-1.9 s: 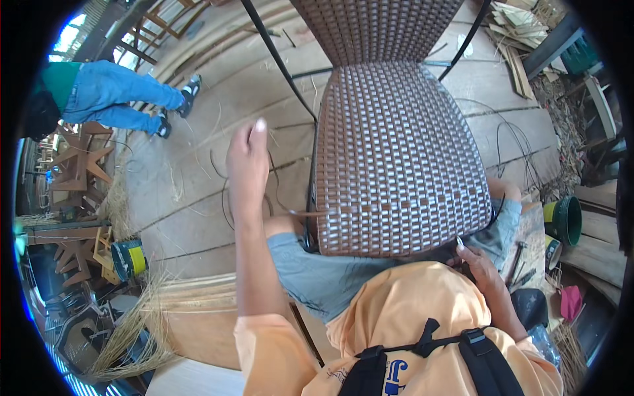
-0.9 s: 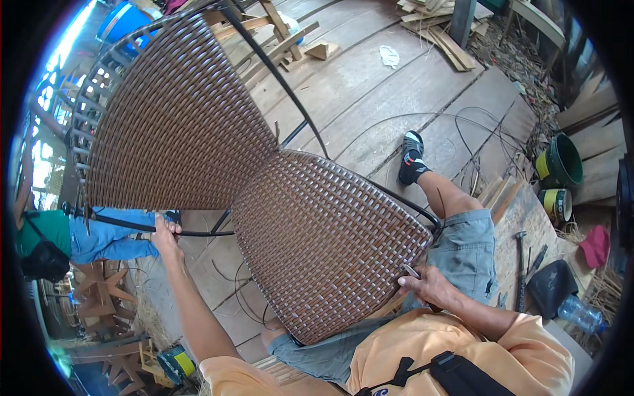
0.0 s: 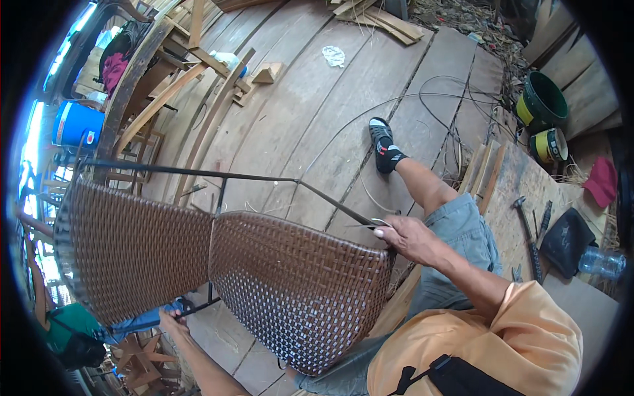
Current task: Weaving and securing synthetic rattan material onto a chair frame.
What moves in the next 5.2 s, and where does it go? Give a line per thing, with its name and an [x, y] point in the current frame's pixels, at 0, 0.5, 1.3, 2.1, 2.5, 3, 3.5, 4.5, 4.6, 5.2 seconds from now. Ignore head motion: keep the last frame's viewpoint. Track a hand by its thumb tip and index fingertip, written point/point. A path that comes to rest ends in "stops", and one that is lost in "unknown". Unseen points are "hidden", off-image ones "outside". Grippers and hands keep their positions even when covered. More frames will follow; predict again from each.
brown woven rattan chair with black metal frame: [243, 267] [236, 249] [245, 242] [235, 227] [231, 222] [231, 221] [228, 209] stops
small knife with dark handle: [380, 224] [323, 155] [342, 96] [498, 236] [506, 237] stops
brown synthetic rattan strand: [258, 340] [258, 340] [258, 340] [258, 340] [258, 340] [337, 224] [321, 187] [327, 151] [325, 159] [306, 183]
left hand: [160, 307]/[167, 310] [169, 316]/[174, 320] [167, 330]/[184, 346] [140, 294]/[160, 306] [143, 295]/[159, 298] [150, 303]/[157, 289] [134, 276]/[142, 266] [138, 277]/[135, 276] [189, 291]/[185, 279] [297, 176]/[287, 171]
right hand: [377, 230]/[387, 236] [317, 160]/[328, 165] [334, 101]/[341, 91] [495, 232]/[501, 233] [469, 215]/[465, 208] [345, 198]/[321, 230] [334, 188]/[330, 207] [337, 156]/[344, 172] [337, 165]/[346, 180] [460, 257]/[457, 240]

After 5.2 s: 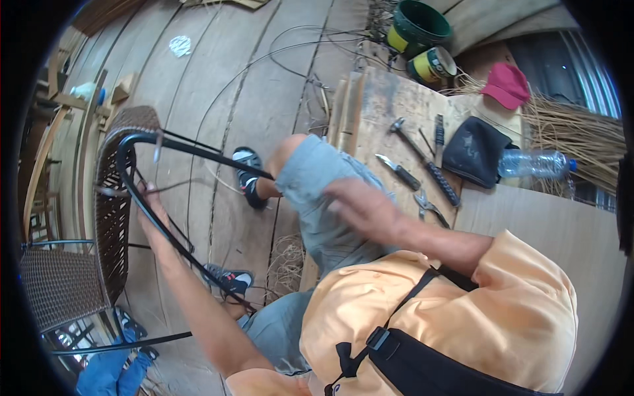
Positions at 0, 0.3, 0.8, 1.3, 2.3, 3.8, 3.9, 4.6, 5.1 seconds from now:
cutting pliers with black handles: [429, 209] [430, 221] [433, 198] [220, 166] [401, 183] hidden hidden hidden hidden
brown synthetic rattan strand: [163, 187] [186, 177] [139, 161] [160, 165] [138, 187] [168, 147] [167, 147] [141, 160] [129, 183]
left hand: [148, 185]/[143, 183] [151, 181]/[152, 181] [159, 178]/[162, 171] [154, 178]/[165, 174] [124, 211]/[114, 198] [160, 193]/[165, 181] [155, 187]/[162, 174] [145, 174]/[142, 159] [153, 179]/[147, 162]
right hand: [337, 208]/[328, 191] [424, 196]/[430, 194] [416, 196]/[416, 192] [188, 180]/[205, 172] [376, 176]/[384, 183] [180, 146]/[188, 148] [177, 145]/[184, 147] [167, 134]/[166, 139] [157, 178]/[138, 167]

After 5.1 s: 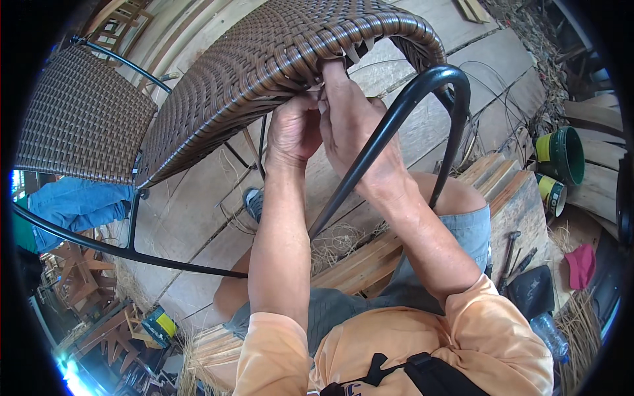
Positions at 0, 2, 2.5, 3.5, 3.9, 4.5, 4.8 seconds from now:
brown synthetic rattan strand: [319, 87] [356, 96] hidden [331, 95] [331, 95] [331, 116] [333, 111]
left hand: [319, 99]/[321, 71] outside [324, 96]/[331, 86] [335, 91]/[341, 80] [320, 100]/[331, 97] [335, 125]/[342, 149] [338, 119]/[342, 142]
right hand: [334, 105]/[326, 73] [353, 99]/[349, 117] [329, 62]/[325, 51] [340, 113]/[353, 82] [314, 120]/[328, 105] [489, 282]/[471, 275] [593, 285]/[591, 276]

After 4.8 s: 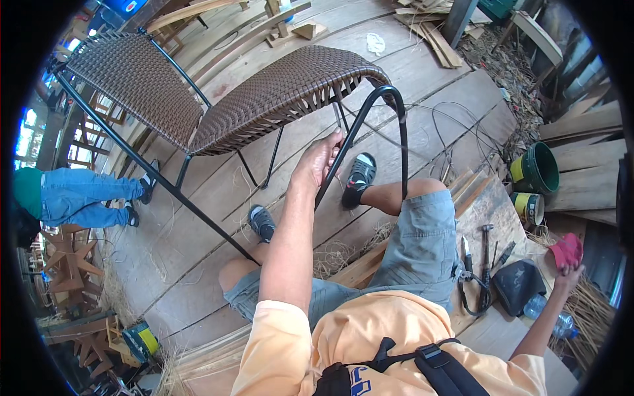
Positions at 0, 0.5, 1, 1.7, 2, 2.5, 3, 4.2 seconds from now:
brown synthetic rattan strand: [337, 117] [329, 127] [328, 112] [338, 116] [341, 120] hidden hidden hidden
long brown synthetic rattan strand: hidden [486, 174] [430, 181] [431, 178] [422, 179] [376, 209] [366, 197] [366, 189]
left hand: [338, 131]/[340, 147] [329, 160]/[331, 170] [311, 154]/[309, 160] [328, 117]/[329, 111] [330, 115]/[333, 105] [327, 120]/[333, 115] [325, 108]/[332, 100] [331, 112]/[334, 103]
right hand: [582, 262]/[577, 256] [406, 177]/[402, 172] [330, 117]/[325, 130] [347, 128]/[342, 143] [348, 132]/[344, 146] [333, 114]/[327, 114] [336, 90]/[335, 86] [334, 94]/[329, 86]

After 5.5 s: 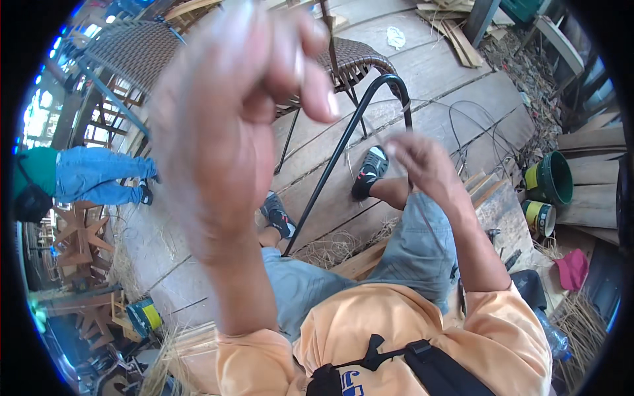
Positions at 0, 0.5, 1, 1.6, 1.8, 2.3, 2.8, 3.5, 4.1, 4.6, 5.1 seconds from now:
brown woven rattan chair with black metal frame: [158, 69] [158, 69] [158, 69] [158, 69] [158, 69] [158, 69] [281, 134] [283, 142] [275, 175] [298, 187] [276, 206]
long brown synthetic rattan strand: [426, 223] [311, 25] [332, 99] [149, 24] [218, 1] [173, 31] [215, 39] [288, 67] [263, 166] [323, 182] [348, 231]
right hand: [390, 152]/[387, 146] [301, 49]/[322, 73] [343, 94]/[329, 74] [285, 5]/[275, 36] [261, 12]/[271, 37] outside/[264, 15] [261, 52]/[267, 69] [402, 116]/[406, 113] [399, 171]/[395, 156] [419, 174]/[417, 165] [469, 259]/[473, 252]

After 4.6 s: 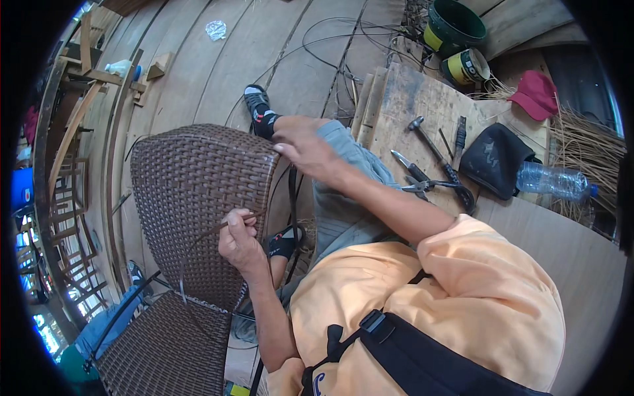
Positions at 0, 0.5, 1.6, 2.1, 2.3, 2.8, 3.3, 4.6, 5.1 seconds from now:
brown woven rattan chair with black metal frame: [193, 252] [196, 270] stops
small knife with dark handle: [410, 166] [408, 157] hidden [376, 210] [358, 207] [313, 199] [263, 189] [256, 195] [262, 191]
long brown synthetic rattan strand: [198, 240] [245, 259] [162, 140] [217, 115] [255, 118] [330, 158] [308, 143] [303, 188] [300, 195]
left hand: [232, 215]/[247, 213] [267, 205]/[269, 206] unknown
right hand: [279, 148]/[277, 138] [413, 166]/[413, 156] [296, 205]/[293, 211] [417, 200]/[416, 224] [442, 193]/[446, 200] [262, 74]/[260, 89] [319, 146]/[317, 148] [316, 194]/[324, 193] [312, 197]/[330, 201]

